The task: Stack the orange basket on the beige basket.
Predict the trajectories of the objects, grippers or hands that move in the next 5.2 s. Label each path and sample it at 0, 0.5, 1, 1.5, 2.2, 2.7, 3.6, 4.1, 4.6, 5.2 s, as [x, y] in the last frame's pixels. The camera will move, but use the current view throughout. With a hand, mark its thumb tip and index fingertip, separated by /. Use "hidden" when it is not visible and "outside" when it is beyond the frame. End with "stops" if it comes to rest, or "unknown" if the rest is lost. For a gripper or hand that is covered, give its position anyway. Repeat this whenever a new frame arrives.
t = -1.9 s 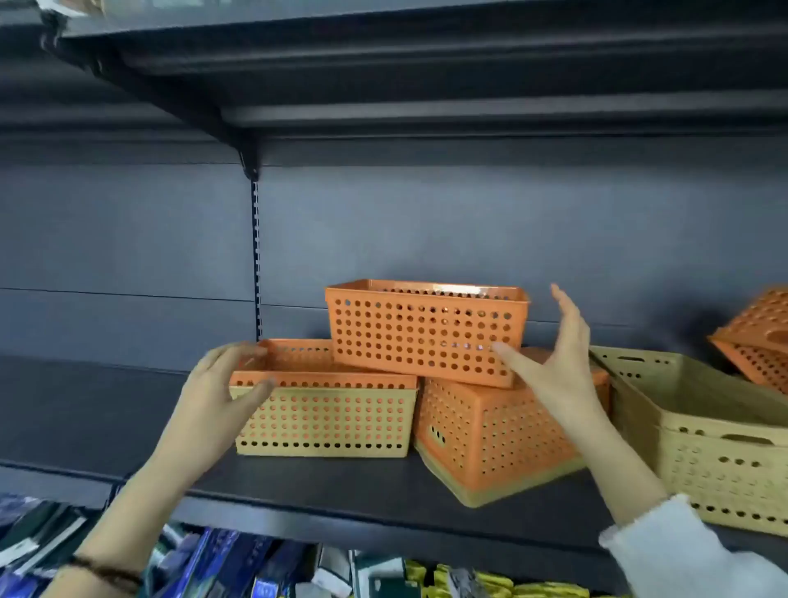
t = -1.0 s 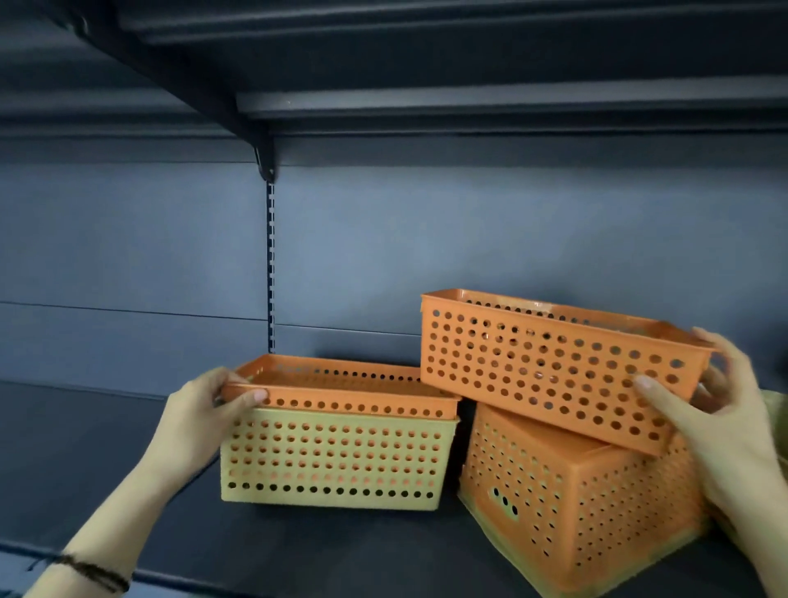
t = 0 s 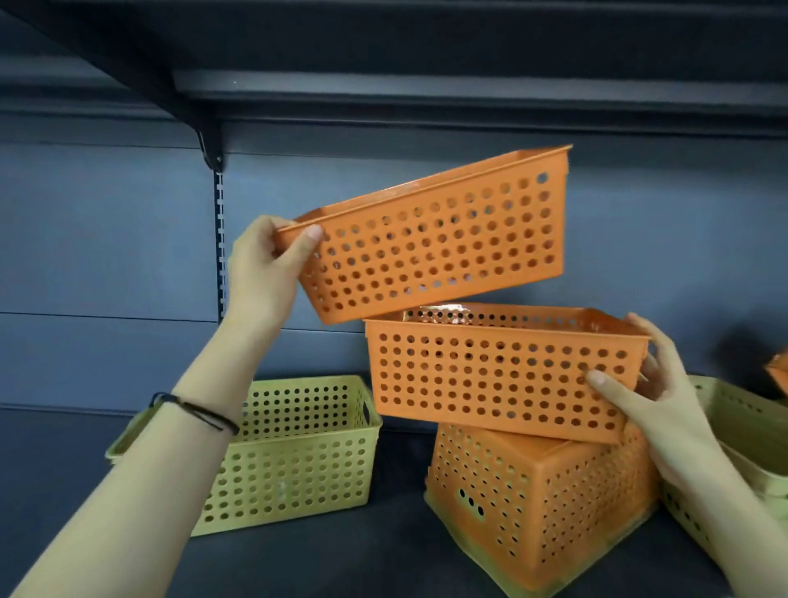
orange perforated basket: [505, 372] [509, 379] [510, 381] [335, 379] [221, 387] [250, 423] [269, 457] stops
orange perforated basket: [431, 237] [521, 293] [510, 313] [338, 310] [215, 323] [247, 379] [287, 432] stops
orange perforated basket: [539, 496] [539, 496] [539, 496] [539, 496] [539, 496] [539, 496] [508, 467] [513, 435] [518, 400] [478, 366]
beige perforated basket: [529, 583] [529, 583] [529, 583] [529, 583] [529, 583] [529, 583] [508, 597] [511, 523] [524, 473] [547, 461]
left hand: [318, 222]/[304, 236] [418, 250]/[408, 249] [412, 331]/[375, 283] [261, 341]/[218, 287] [164, 355]/[103, 306] [192, 401]/[151, 345] [463, 575]/[479, 432] [485, 521]/[473, 373] [506, 479]/[455, 346] [491, 378]/[413, 319]
right hand: [594, 378]/[630, 312] [603, 384]/[622, 313] [599, 376]/[622, 315] [444, 371]/[448, 318] [495, 447]/[495, 425] [493, 443]/[491, 416] [493, 522]/[504, 427] [519, 543]/[576, 432] [563, 479]/[582, 452] [617, 471]/[668, 429]

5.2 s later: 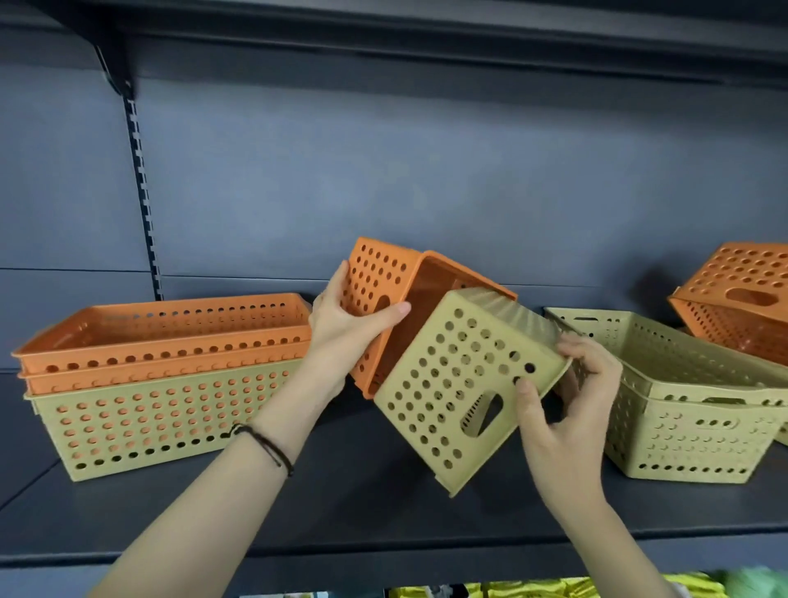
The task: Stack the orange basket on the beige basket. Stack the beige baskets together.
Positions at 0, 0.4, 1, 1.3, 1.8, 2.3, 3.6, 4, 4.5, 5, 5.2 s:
orange perforated basket: [166, 371] [166, 371] [166, 371] [166, 371] [166, 371] [166, 371] [37, 325] outside outside outside outside
orange perforated basket: [166, 337] [166, 337] [166, 337] [166, 337] [166, 337] [166, 337] [6, 261] outside hidden outside outside
orange perforated basket: [412, 302] [400, 268] [285, 213] [313, 241] [196, 224] [219, 307] [207, 214] [184, 275] outside outside outside
beige perforated basket: [160, 419] [160, 419] [160, 419] [160, 419] [160, 419] [160, 419] [160, 419] [160, 419] [160, 419] [225, 370] [223, 381]
beige perforated basket: [470, 382] [514, 399] [463, 407] stops
left hand: [416, 307]/[349, 258] [387, 235]/[330, 198] [133, 177]/[179, 222] [140, 193]/[197, 263] outside/[51, 173] [17, 287]/[74, 301] [6, 301]/outside outside outside outside outside
right hand: [521, 381]/[563, 340] [578, 346]/[619, 288] [408, 404]/[367, 383] [387, 318]/[434, 247] [285, 238]/[310, 202] [264, 301]/[275, 279] [261, 301]/[323, 228] [264, 390]/[336, 283] [179, 473]/[193, 397] [248, 390]/[273, 348] [243, 391]/[253, 373]

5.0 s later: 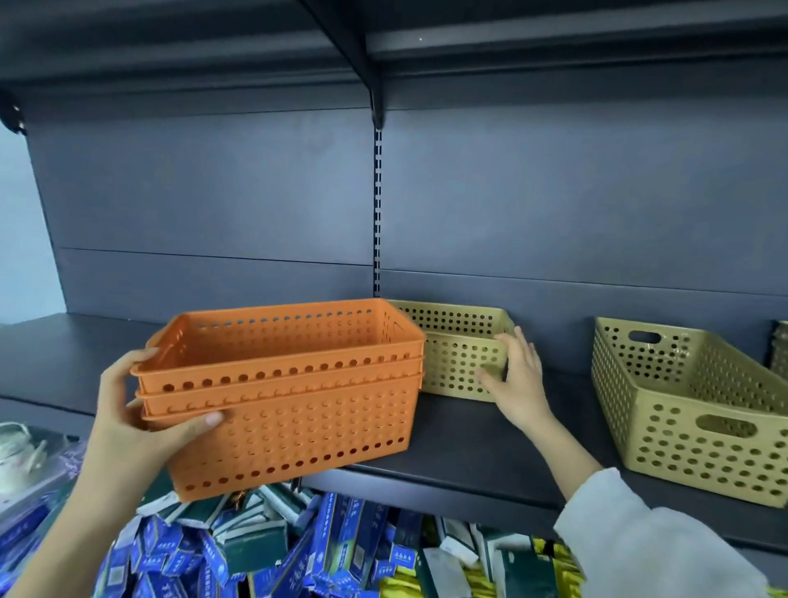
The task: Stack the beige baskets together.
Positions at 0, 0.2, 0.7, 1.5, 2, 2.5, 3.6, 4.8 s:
orange perforated basket: [291, 434] [286, 442] [322, 414] [376, 354] stops
orange perforated basket: [283, 387] [278, 395] [315, 374] [376, 315] stops
orange perforated basket: [283, 346] [281, 352] [321, 333] [295, 302] stops
beige perforated basket: [449, 350] [459, 358] [495, 379] [486, 345] [493, 344] [595, 296] [634, 347] [608, 361]
beige perforated basket: [692, 407] [692, 407] [692, 407] [692, 407] [692, 407] [692, 407] [692, 407] [667, 450]
nested pair of beige baskets: [779, 349] [779, 349] [779, 349] [779, 349] [779, 349] [779, 349] [779, 349] outside
left hand: [221, 423]/[163, 356] [218, 433]/[160, 362] [270, 402]/[212, 343] [324, 352]/[263, 308] [430, 323]/[396, 283] [625, 317]/[560, 269] [780, 379]/[696, 345] outside/[749, 403]
right hand: [477, 368]/[494, 336] [481, 368]/[490, 354] [468, 395]/[492, 368] [523, 369]/[556, 363] [634, 353]/[638, 323] [760, 295]/[772, 258] outside outside

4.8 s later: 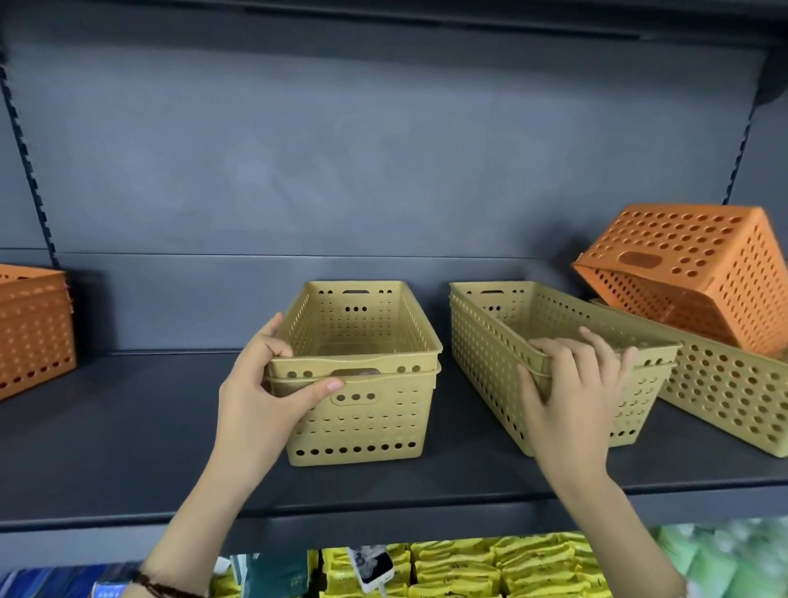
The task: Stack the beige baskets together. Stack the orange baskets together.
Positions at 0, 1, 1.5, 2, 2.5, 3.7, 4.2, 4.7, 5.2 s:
orange perforated basket: [687, 274] [687, 274] [687, 274] [687, 274] [687, 274] [694, 271] [656, 169] [512, 183] [504, 200]
beige perforated basket: [357, 333] [381, 369] stops
beige perforated basket: [359, 415] [377, 418] stops
nested pair of beige baskets: [560, 364] [473, 240] [350, 269] [362, 301] [362, 307] [391, 304] stops
left hand: [340, 387]/[298, 367] [353, 344]/[295, 256] [321, 333]/[244, 226] [296, 340]/[268, 265] [307, 347]/[264, 313] [404, 377]/[339, 297] [413, 287]/[374, 198] [445, 172]/[474, 88] [367, 158]/[376, 186]
right hand: [525, 365]/[534, 350] [401, 212]/[452, 203] [259, 244]/[266, 186] [417, 296]/[480, 254] [406, 302]/[414, 264] [692, 293]/[683, 242] [787, 147]/[763, 101] [550, 149]/[548, 82] [576, 247]/[596, 230]

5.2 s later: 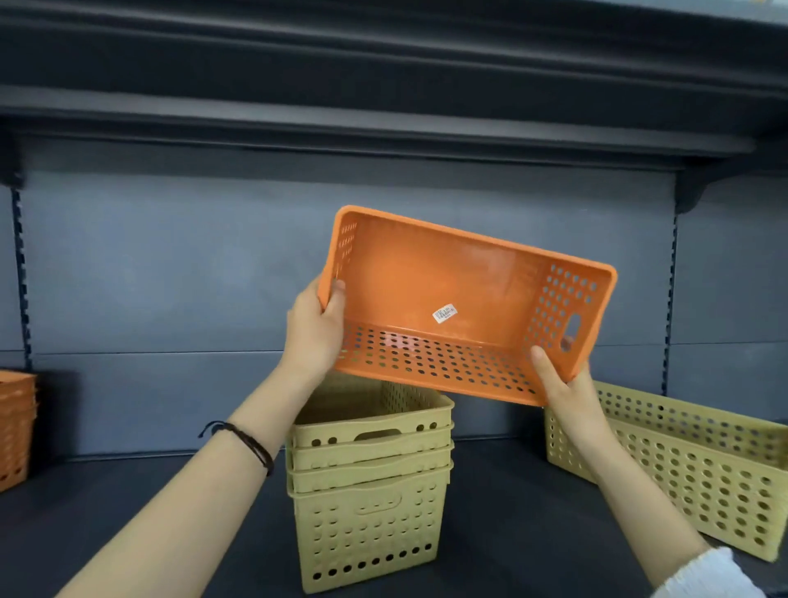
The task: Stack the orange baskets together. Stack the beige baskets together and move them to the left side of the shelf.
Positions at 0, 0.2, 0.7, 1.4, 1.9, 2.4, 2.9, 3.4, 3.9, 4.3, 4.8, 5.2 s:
orange perforated basket: [462, 308] [445, 295] [316, 253] outside outside outside outside outside outside [155, 366] stops
beige perforated basket: [372, 472] [372, 472] [372, 472] [372, 472] [372, 472] [372, 472] [372, 472] [372, 472] [372, 472] [372, 472] [372, 472] [391, 455]
beige perforated basket: [371, 530] [371, 530] [371, 530] [371, 530] [371, 530] [371, 530] [371, 530] [371, 530] [371, 530] [371, 530] [371, 530] [392, 510]
nested pair of beige baskets: [369, 423] [369, 423] [369, 423] [369, 423] [369, 423] [369, 423] [369, 423] [369, 423] [369, 423] [369, 423] [369, 423] [377, 400]
left hand: [337, 276]/[346, 299] [331, 271]/[341, 271] [190, 306]/[167, 221] outside outside outside outside outside outside outside [192, 536]/[224, 464] [395, 459]/[383, 423]
right hand: [532, 348]/[551, 330] [547, 319]/[532, 311] [468, 256]/[446, 249] outside/[82, 254] outside outside outside outside outside/[4, 363] [17, 397]/[27, 394] [256, 510]/[257, 466] [574, 506]/[567, 452]

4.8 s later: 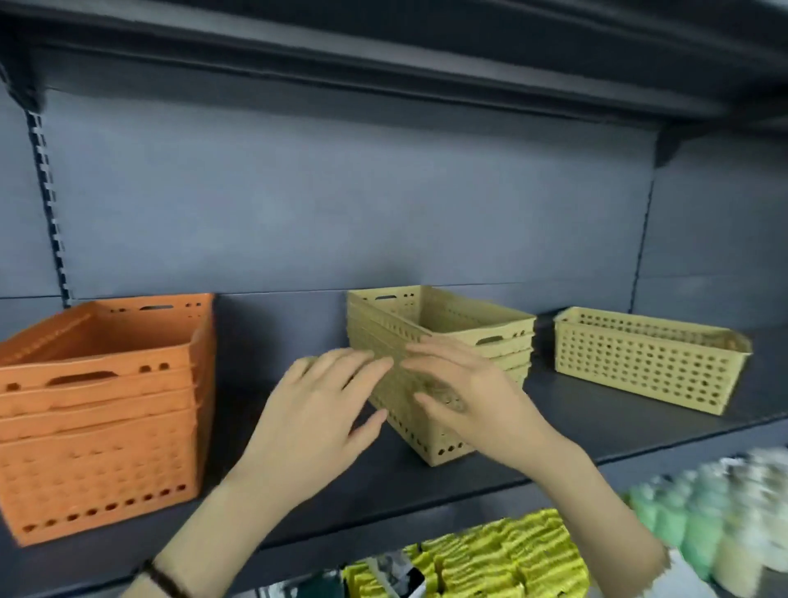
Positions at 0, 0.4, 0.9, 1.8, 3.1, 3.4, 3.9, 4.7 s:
beige perforated basket: [456, 377] [457, 367] [484, 345] [494, 346] [494, 346] [508, 353] [503, 358] [507, 366]
beige perforated basket: [437, 419] [472, 410] [499, 383] [501, 380] [501, 380] [515, 388] [509, 397] [516, 420]
nested pair of beige baskets: [441, 327] [453, 325] [506, 313] [511, 317] [511, 317] [523, 327] [519, 332] [530, 334]
beige perforated basket: [650, 358] [650, 358] [654, 355] [606, 236] [498, 295] [514, 298] [510, 300] [521, 295]
left hand: [380, 416]/[381, 365] [509, 354]/[484, 332] [618, 354]/[612, 314] [569, 249]/[522, 182] [454, 297]/[417, 262] [474, 296]/[432, 267] [438, 336]/[456, 332] [414, 341]/[455, 340]
right hand: [417, 396]/[402, 367] [620, 382]/[610, 348] [691, 374]/[685, 354] [663, 253]/[661, 242] [592, 296]/[575, 280] [617, 283]/[587, 277] [608, 331]/[588, 320] [652, 333]/[606, 321]

